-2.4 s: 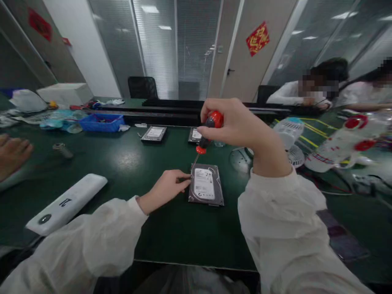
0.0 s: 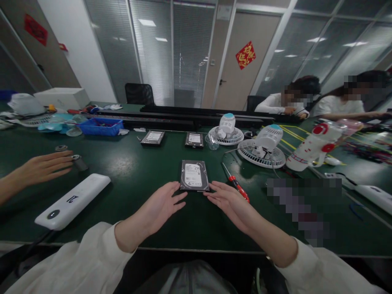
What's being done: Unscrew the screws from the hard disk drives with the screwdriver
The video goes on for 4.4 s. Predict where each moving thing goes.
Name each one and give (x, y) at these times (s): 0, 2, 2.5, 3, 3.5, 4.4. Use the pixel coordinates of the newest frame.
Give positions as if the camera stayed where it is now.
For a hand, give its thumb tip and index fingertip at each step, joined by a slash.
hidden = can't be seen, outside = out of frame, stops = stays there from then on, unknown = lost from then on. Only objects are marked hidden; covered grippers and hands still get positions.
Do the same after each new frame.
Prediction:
hard disk drive with white label: (194, 176) (174, 140) stops
hard disk drive with white label: (153, 137) (154, 137) (152, 139) (146, 158) (161, 185) (202, 204)
left hand: (177, 183)/(183, 181) (160, 147)/(135, 137) (158, 148)/(136, 140) (151, 171)/(123, 156) (160, 206)/(131, 183) (194, 228)/(179, 199)
right hand: (210, 190)/(211, 181) (204, 143)/(205, 135) (224, 145)/(224, 142) (231, 159)/(228, 155) (236, 182)/(234, 175) (237, 191)/(243, 190)

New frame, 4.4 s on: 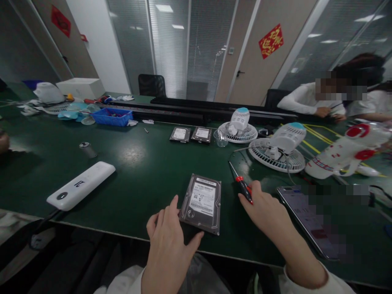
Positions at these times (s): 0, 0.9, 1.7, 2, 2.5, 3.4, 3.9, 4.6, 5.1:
red and black screwdriver: (242, 185) (262, 126) (208, 135) (206, 136) (206, 137) (200, 138) (200, 138) stops
hard disk drive with white label: (202, 203) (208, 196) stops
left hand: (192, 226)/(178, 195) (189, 194)/(181, 183) (184, 172)/(193, 169) stops
right hand: (243, 193)/(249, 193) (267, 113)/(291, 105) (205, 129)/(217, 112) (203, 132)/(214, 115) (202, 134)/(211, 117) (198, 127)/(191, 119) (193, 128)/(193, 122) (196, 130)/(201, 121) (198, 132)/(203, 122)

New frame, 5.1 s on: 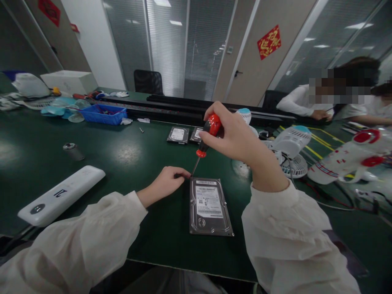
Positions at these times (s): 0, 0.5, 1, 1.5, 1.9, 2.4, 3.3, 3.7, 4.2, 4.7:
right hand: (200, 136)/(206, 124) (203, 138)/(203, 128) (202, 131)/(208, 129) (205, 136)/(206, 127) (208, 133)/(207, 126) (200, 131)/(210, 126) (204, 136)/(206, 125) (206, 136)/(205, 126) (202, 128)/(210, 125) (206, 127)/(210, 123)

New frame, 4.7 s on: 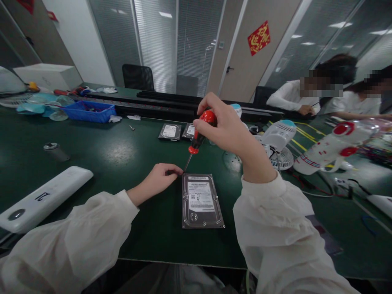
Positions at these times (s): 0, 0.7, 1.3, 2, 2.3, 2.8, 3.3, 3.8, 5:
right hand: (195, 122)/(200, 118) (187, 125)/(196, 122) (194, 126)/(193, 117) (195, 128)/(196, 121) (194, 126)/(195, 121) (195, 127)/(193, 118) (190, 129)/(195, 118) (198, 130)/(194, 115) (198, 131)/(198, 119)

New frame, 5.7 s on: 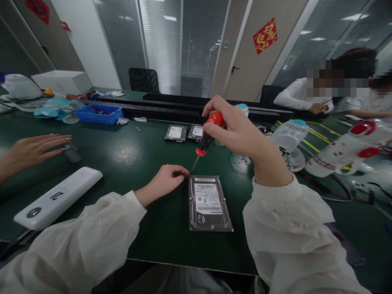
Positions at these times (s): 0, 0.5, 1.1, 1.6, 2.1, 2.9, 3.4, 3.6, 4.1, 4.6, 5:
right hand: (204, 127)/(205, 121) (207, 130)/(208, 116) (199, 128)/(203, 125) (201, 129)/(200, 121) (200, 128)/(200, 117) (198, 130)/(205, 120) (196, 130)/(206, 120) (202, 131)/(204, 118) (203, 133)/(197, 118) (200, 130)/(198, 117) (200, 130)/(200, 120)

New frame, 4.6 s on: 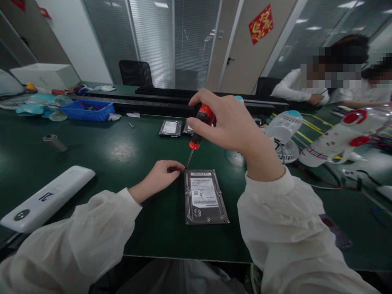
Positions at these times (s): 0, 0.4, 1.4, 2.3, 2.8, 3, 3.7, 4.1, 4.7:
red and black screwdriver: (198, 134) (198, 134) (199, 134) (198, 134) (201, 135) (202, 135) (204, 135) (204, 134) (232, 111)
right hand: (192, 122)/(191, 110) (193, 123)/(192, 113) (197, 125)/(189, 101) (200, 126)/(194, 113) (194, 118)/(200, 115) (200, 123)/(199, 110) (199, 121)/(205, 118) (201, 125)/(203, 116) (230, 88)/(241, 96)

